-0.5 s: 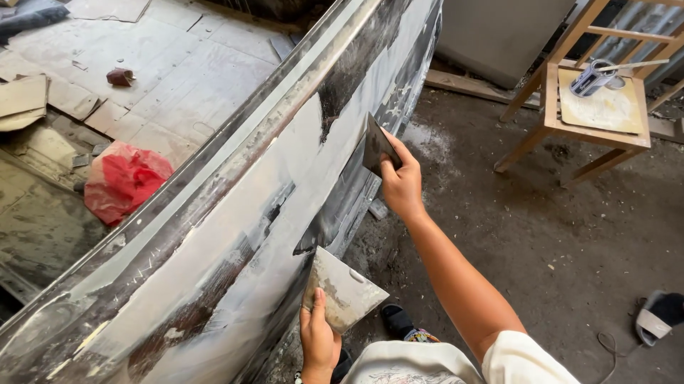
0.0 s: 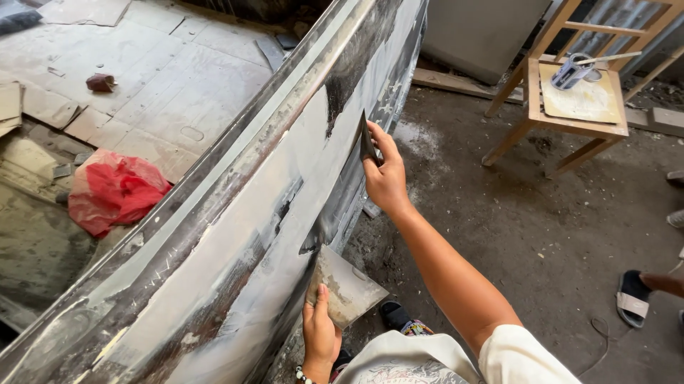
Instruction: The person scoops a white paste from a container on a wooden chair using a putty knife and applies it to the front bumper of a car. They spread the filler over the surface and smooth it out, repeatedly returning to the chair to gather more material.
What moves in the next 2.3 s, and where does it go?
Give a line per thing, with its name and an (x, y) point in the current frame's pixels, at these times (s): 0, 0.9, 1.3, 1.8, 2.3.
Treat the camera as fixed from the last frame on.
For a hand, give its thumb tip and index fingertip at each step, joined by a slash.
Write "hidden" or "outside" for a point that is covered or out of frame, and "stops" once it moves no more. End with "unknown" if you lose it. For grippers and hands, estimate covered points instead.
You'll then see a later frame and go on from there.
small dark putty scraper: (367, 142) (322, 242) (374, 188) (378, 144) (365, 175)
left hand: (319, 288)/(327, 279) (327, 287)/(330, 269) (325, 293)/(334, 280) (328, 287)/(338, 274) (335, 281)/(341, 269)
right hand: (367, 156)/(366, 122) (332, 271)/(320, 233) (382, 203)/(377, 167) (382, 155)/(376, 125) (369, 191)/(362, 157)

